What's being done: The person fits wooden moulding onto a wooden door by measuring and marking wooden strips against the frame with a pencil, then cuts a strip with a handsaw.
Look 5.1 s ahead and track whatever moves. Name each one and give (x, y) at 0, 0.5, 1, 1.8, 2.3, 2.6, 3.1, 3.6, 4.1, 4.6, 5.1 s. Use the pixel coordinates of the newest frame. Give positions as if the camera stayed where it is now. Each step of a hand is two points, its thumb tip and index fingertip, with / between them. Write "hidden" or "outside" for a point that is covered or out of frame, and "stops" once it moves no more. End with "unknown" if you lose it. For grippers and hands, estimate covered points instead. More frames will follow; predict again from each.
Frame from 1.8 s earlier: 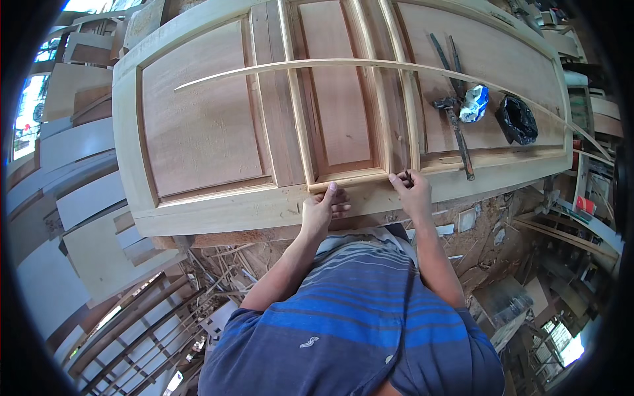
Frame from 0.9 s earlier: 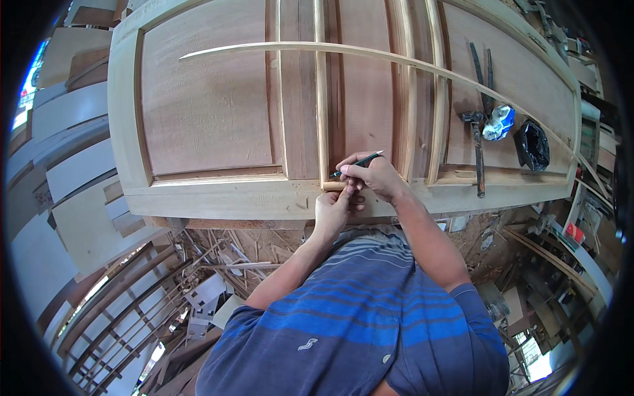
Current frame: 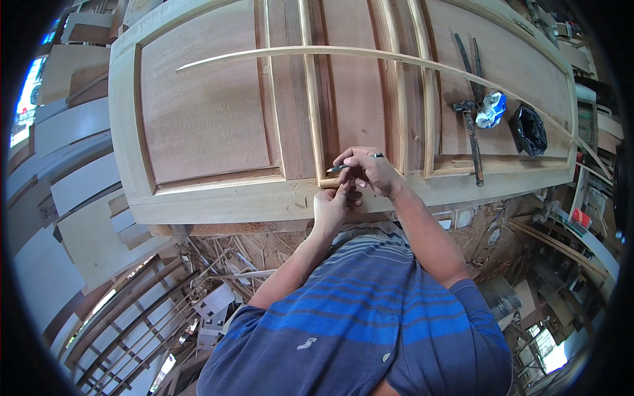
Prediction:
dark green pencil: (352, 162) (351, 163) (352, 164) (356, 157) (375, 193) (384, 223) (410, 267) (373, 315) (385, 307) (390, 269) (406, 213)
short wooden moulding strip: (357, 181) (356, 182) (356, 183) (357, 181) (353, 193) (351, 217) (335, 271) (329, 337) (287, 297) (214, 216) (217, 205)
left hand: (346, 179)/(355, 190) (346, 179)/(355, 192) (346, 179)/(354, 191) (345, 177)/(353, 188) (344, 185)/(351, 182) (354, 203)/(353, 194) (338, 257)/(329, 247) (331, 313)/(322, 301) (289, 285)/(284, 275) (222, 199)/(218, 192) (230, 195)/(224, 185)
right hand: (348, 155)/(334, 164) (345, 162)/(334, 170) (345, 162)/(335, 170) (352, 153)/(339, 159) (364, 198)/(364, 187) (363, 221)/(369, 214) (386, 261)/(396, 251) (352, 314)/(355, 310) (372, 306)/(374, 300) (376, 263)/(379, 255) (392, 206)/(394, 196)

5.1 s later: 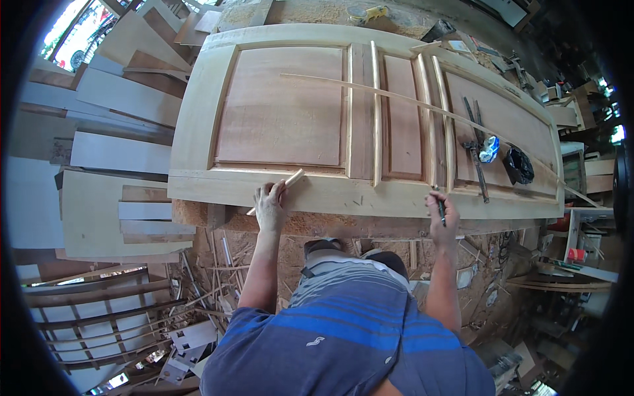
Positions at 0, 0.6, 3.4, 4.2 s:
dark green pencil: (440, 206) (465, 135) hidden hidden
long thin wooden moulding strip: (444, 112) (453, 117) (542, 134) (452, 188)
left hand: (285, 192)/(283, 181) (304, 213)/(296, 202) (397, 120)/(396, 102) (316, 141)/(316, 134)
right hand: (430, 199)/(430, 195) (459, 135)/(461, 122) unknown

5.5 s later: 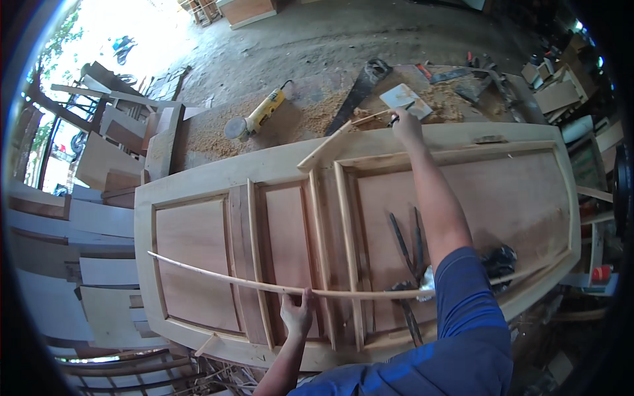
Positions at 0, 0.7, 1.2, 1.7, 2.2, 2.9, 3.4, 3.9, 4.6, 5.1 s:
dark green pencil: (400, 115) (410, 136) (378, 324) outside outside (335, 376) (368, 358) (361, 348) (363, 346) (366, 344)
short wooden moulding strip: (372, 117) (392, 111) (339, 322) (253, 391) outside (282, 382) (309, 358) (299, 354) (297, 354) (205, 306)
long thin wooden moulding strip: (352, 295) (352, 296) (331, 281) stops
left hand: (309, 289)/(301, 293) (311, 291)/(304, 293) (311, 308)/(309, 302) (229, 357)/(222, 343) (213, 371)/(206, 362) (272, 376)/(271, 368) (302, 349)/(303, 343) (275, 346)/(266, 338) (273, 346)/(267, 340) (197, 324)/(197, 323)
right hand: (396, 117)/(392, 112) (405, 131)/(394, 126) (365, 336)/(356, 319) outside/(306, 379) outside/(286, 392) (315, 373)/(319, 362) (353, 353)/(358, 347) (345, 346)/(348, 342) (345, 345)/(350, 341) (348, 341)/(355, 336)

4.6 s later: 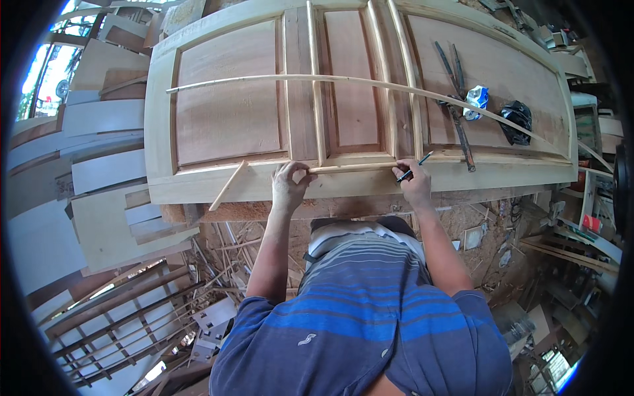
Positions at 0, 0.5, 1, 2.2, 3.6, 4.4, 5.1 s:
dark green pencil: (414, 167) (416, 167) (415, 167) hidden hidden (371, 182) hidden
short wooden moulding strip: (352, 167) (230, 135) (219, 135) stops
long thin wooden moulding strip: (384, 84) (384, 84) (384, 84) (389, 118) (393, 163) (408, 196) (457, 210)
left hand: (312, 177)/(306, 170) (213, 171)/(212, 172) (267, 158)/(257, 152) (328, 152)/(315, 144) (224, 199)/(232, 190) (321, 204)/(317, 199) (332, 220)/(328, 215)
right hand: (395, 168)/(400, 162) (397, 164)/(404, 159) (398, 163)/(405, 158) (473, 130)/(466, 121) (462, 164)/(453, 153) (369, 191)/(361, 182) (488, 212)/(488, 224)

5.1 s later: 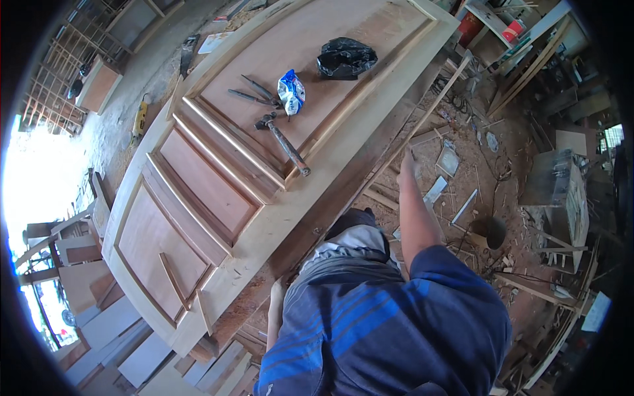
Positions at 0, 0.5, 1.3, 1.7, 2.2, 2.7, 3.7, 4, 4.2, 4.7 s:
dark green pencil: hidden hidden hidden (238, 228) (270, 264) (276, 279) (314, 183) (308, 154) (300, 128) hidden
short wooden moulding strip: (204, 312) (204, 312) (204, 312) (204, 312) (204, 312) (204, 312) (204, 312) (205, 310) (221, 297) (243, 251)
long thin wooden moulding strip: (381, 173) (370, 178) (369, 195) (265, 214) (199, 341) (240, 355) (262, 205) (262, 181) (262, 160) (254, 148)
left hand: (295, 276)/(293, 275) (288, 270)/(285, 268) (312, 270)/(309, 266) (245, 279)/(243, 276) (173, 388)/(179, 358) outside (218, 308)/(207, 309) (214, 310)/(211, 311) (229, 294)/(229, 293) (245, 243)/(246, 253)
right hand: (411, 144)/(426, 150) (370, 171)/(361, 178) (348, 200)/(336, 206) (239, 239)/(215, 214) (286, 289)/(268, 285) (295, 304)/(289, 298) (309, 209)/(318, 199) (303, 182)/(313, 172) (297, 157)/(305, 148) (280, 135)/(282, 126)

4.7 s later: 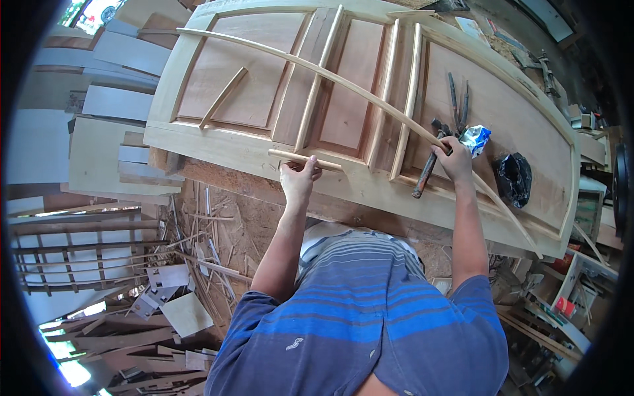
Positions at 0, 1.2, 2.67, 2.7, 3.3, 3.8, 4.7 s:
dark green pencil: hidden (391, 163) (379, 157) (379, 157) (382, 162) (386, 159) (387, 155)
short wooden moulding strip: (306, 160) (333, 165) stops
right hand: (433, 147)/(441, 144) (370, 180)/(376, 179) (368, 178)/(367, 170) (368, 178)/(367, 170) (370, 182)/(368, 174) (374, 182)/(372, 172) (376, 178)/(373, 166)

